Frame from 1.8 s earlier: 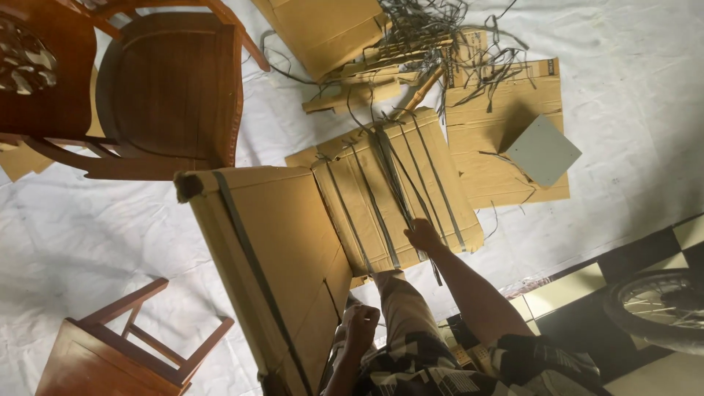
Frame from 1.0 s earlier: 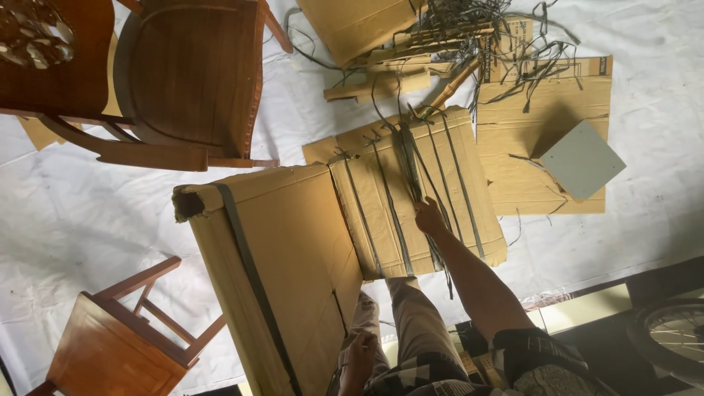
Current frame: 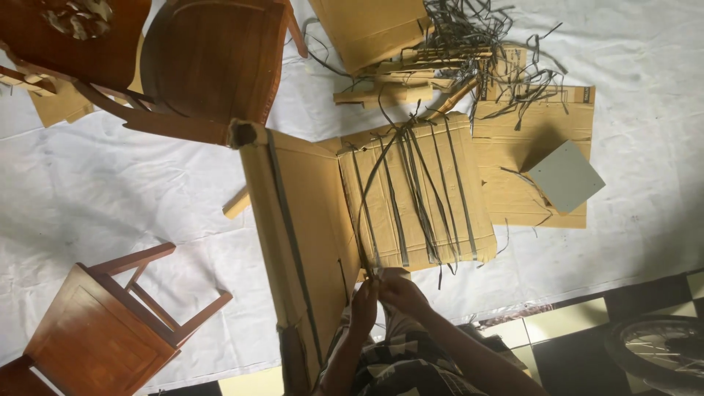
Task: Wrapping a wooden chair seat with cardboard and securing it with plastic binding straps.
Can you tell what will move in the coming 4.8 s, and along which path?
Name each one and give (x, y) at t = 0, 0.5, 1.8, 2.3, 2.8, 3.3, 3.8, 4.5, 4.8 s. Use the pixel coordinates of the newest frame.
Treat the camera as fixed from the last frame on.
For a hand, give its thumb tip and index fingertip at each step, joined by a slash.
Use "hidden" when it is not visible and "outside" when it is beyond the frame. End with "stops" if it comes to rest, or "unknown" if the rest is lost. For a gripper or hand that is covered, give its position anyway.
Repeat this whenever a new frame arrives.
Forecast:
dark binding strap: (364, 198) (380, 254) (373, 229) (363, 164) (352, 122) (307, 74) (317, 98) (290, 155) (286, 154)
left hand: (375, 286)/(378, 283) (374, 346)/(374, 344) (294, 230)/(297, 221) (276, 141)/(278, 133) (277, 68)/(274, 31) (275, 93)/(284, 94) (284, 139)/(292, 130) (291, 176)/(302, 173) (290, 198)/(301, 193)
right hand: (379, 292)/(384, 295) (380, 301)/(364, 314) (385, 176)/(377, 166) (362, 106)/(357, 94) (314, 76)/(295, 66) (314, 84)/(305, 76) (335, 124)/(328, 114) (330, 182)/(322, 159) (336, 199)/(330, 178)

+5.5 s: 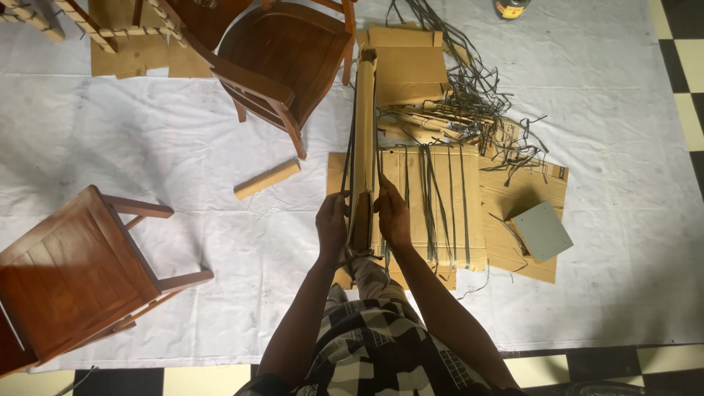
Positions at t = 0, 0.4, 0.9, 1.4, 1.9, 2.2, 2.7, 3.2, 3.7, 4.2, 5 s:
dark binding strap: (348, 160) (347, 173) (354, 187) (368, 198) (367, 201) (363, 208) (362, 206) (365, 204) (363, 201) (370, 201) (364, 206)
left hand: (340, 196)/(350, 192) (336, 229)/(347, 228) (347, 249)/(351, 253) (372, 262)/(373, 259) (376, 266)/(375, 264) (373, 271)/(371, 268) (365, 278)/(364, 268) (369, 266)/(369, 263) (372, 259)/(372, 265) (375, 262)/(375, 268) (366, 251)/(371, 253)
right hand: (383, 193)/(379, 176) (390, 238)/(381, 226) (397, 262)/(390, 256) (380, 285)/(376, 283) (377, 289)/(375, 287) (370, 268)/(373, 263) (366, 262)/(367, 264) (376, 277)/(372, 268) (375, 276)/(373, 270) (378, 268)/(377, 258) (371, 265)/(371, 267)

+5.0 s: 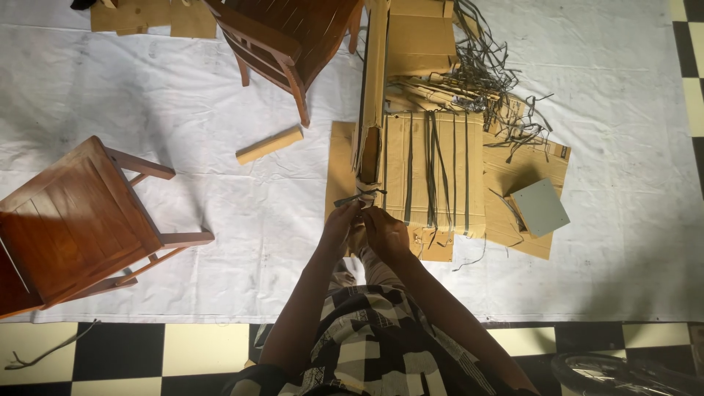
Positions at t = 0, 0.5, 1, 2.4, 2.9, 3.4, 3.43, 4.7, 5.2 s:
dark binding strap: (359, 154) (359, 153) (360, 155) (347, 165) (346, 164) (359, 157) stops
left hand: (358, 201)/(363, 205) (357, 200)/(361, 202) (359, 218)/(354, 219) (304, 172)/(314, 182) (309, 175)/(314, 191) (358, 207)/(354, 206) (357, 208)/(353, 207) (362, 208)/(363, 204) (361, 209)/(362, 211)

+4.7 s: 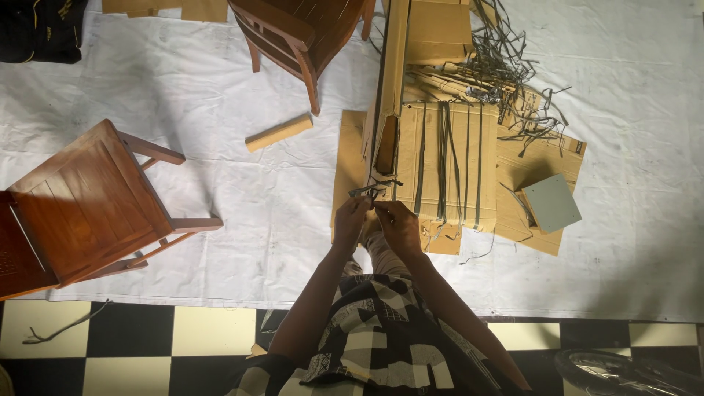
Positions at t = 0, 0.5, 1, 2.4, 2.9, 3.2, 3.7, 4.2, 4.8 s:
dark binding strap: (372, 148) (368, 151) (369, 150) (366, 147) (360, 150) (357, 151) (356, 154) (361, 153) (356, 150)
left hand: (369, 204)/(369, 199) (367, 203)/(368, 205) (367, 206)/(367, 205) (373, 194)/(366, 194) (358, 193)/(355, 190) (352, 185)/(350, 184) (357, 199)/(353, 196) (363, 202)/(364, 201) (372, 206)/(360, 200)
right hand: (377, 210)/(373, 205) (374, 205)/(374, 199) (374, 208)/(374, 202) (371, 201)/(367, 197) (367, 210)/(370, 207) (370, 210)/(373, 210) (366, 209)/(368, 210) (374, 220)/(373, 218) (387, 254)/(389, 251)

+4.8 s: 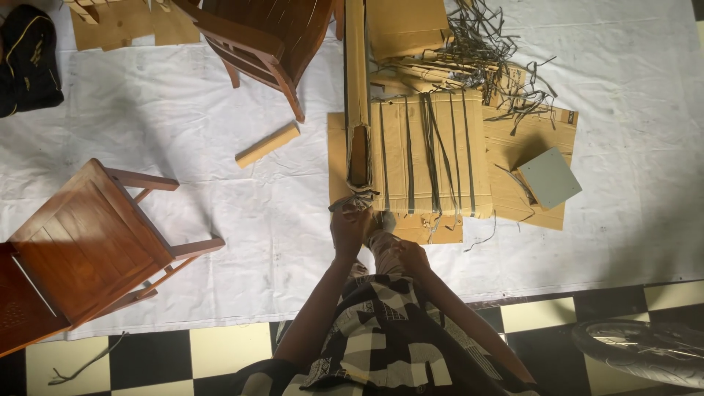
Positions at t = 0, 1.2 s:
dark binding strap: (348, 152) (330, 154)
left hand: (370, 209)/(357, 203) (318, 300)/(313, 301)
right hand: (392, 251)/(393, 248) (403, 278)/(403, 275)

